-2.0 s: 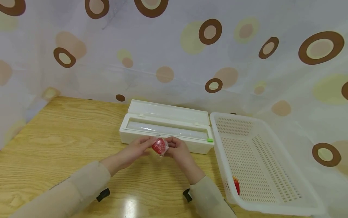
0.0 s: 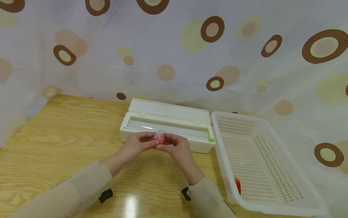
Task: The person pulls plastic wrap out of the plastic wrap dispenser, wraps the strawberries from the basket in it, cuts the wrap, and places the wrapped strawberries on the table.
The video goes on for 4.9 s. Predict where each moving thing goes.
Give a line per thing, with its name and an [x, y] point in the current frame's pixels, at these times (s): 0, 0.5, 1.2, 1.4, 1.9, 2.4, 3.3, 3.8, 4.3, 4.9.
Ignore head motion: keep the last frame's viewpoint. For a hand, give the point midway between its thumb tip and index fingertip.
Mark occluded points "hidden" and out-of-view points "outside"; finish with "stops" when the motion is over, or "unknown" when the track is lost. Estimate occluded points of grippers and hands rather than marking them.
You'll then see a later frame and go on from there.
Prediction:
red strawberry: [160, 140] [140, 131] [97, 124] [96, 126] [97, 125] [90, 125] stops
clear plastic wrap sheet: [160, 137] [141, 128] [98, 123] [97, 125] [98, 125] [92, 124] stops
left hand: [163, 137] [146, 125] [101, 117] [100, 119] [105, 116] [146, 122] [147, 124] [147, 121] [148, 118] [148, 115]
right hand: [163, 138] [161, 134] [161, 144] [162, 145] [162, 141] [200, 129] [205, 133] [203, 132] [206, 127] [208, 127]

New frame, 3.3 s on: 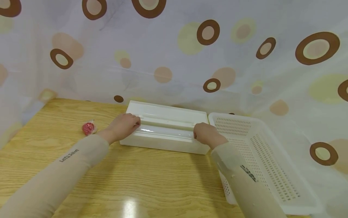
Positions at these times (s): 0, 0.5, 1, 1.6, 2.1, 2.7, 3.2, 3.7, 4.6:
clear plastic wrap sheet: [166, 131] [166, 130] [167, 127] [168, 125] [168, 124] [169, 121] [169, 119] [170, 118] [170, 123]
left hand: [144, 126] [145, 123] [146, 120] [146, 117] [145, 114] [145, 106] [145, 101] [145, 99] [140, 108]
right hand: [203, 134] [201, 134] [203, 128] [205, 128] [203, 122] [204, 113] [206, 108] [209, 107] [215, 122]

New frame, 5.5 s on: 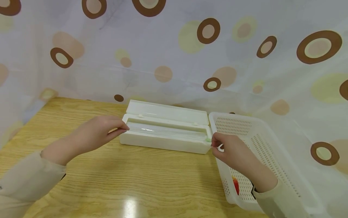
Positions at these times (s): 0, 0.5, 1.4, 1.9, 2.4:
clear plastic wrap sheet: [169, 133] [168, 139] [165, 154] [165, 159] [165, 165]
left hand: [132, 132] [131, 140] [125, 169] [122, 176] [122, 183]
right hand: [215, 147] [215, 157] [213, 188] unknown

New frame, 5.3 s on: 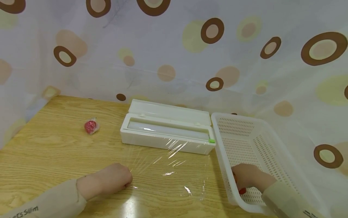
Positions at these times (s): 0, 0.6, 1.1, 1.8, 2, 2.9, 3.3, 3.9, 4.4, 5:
red and yellow strawberry: hidden [247, 143] [177, 152] [158, 164] [158, 165] [157, 167] [158, 168] [159, 167] stops
clear plastic wrap sheet: [169, 167] [169, 167] [168, 168] [167, 164] [167, 163] [168, 158] [167, 157] [166, 155] stops
left hand: [129, 181] [128, 181] [128, 181] [130, 181] [132, 180] [135, 166] [133, 162] [133, 159] unknown

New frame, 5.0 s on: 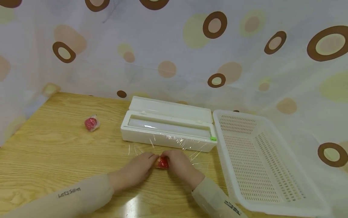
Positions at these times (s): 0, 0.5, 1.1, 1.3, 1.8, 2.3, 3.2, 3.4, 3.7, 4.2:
red and yellow strawberry: [162, 163] [163, 164] [161, 164] [161, 164] [162, 163] [163, 161] [165, 155] [165, 154] [168, 149] [167, 147]
clear plastic wrap sheet: [167, 152] [168, 152] [169, 152] [169, 152] [169, 151] [168, 149] [169, 147] [168, 146] [169, 144] [169, 142]
left hand: [161, 158] [161, 160] [160, 159] [159, 160] [159, 160] [161, 156] [167, 154] [166, 153] [167, 144] [161, 141]
right hand: [168, 155] [171, 154] [170, 163] [170, 163] [168, 162] [169, 159] [170, 156] [171, 153] [172, 150] [174, 148]

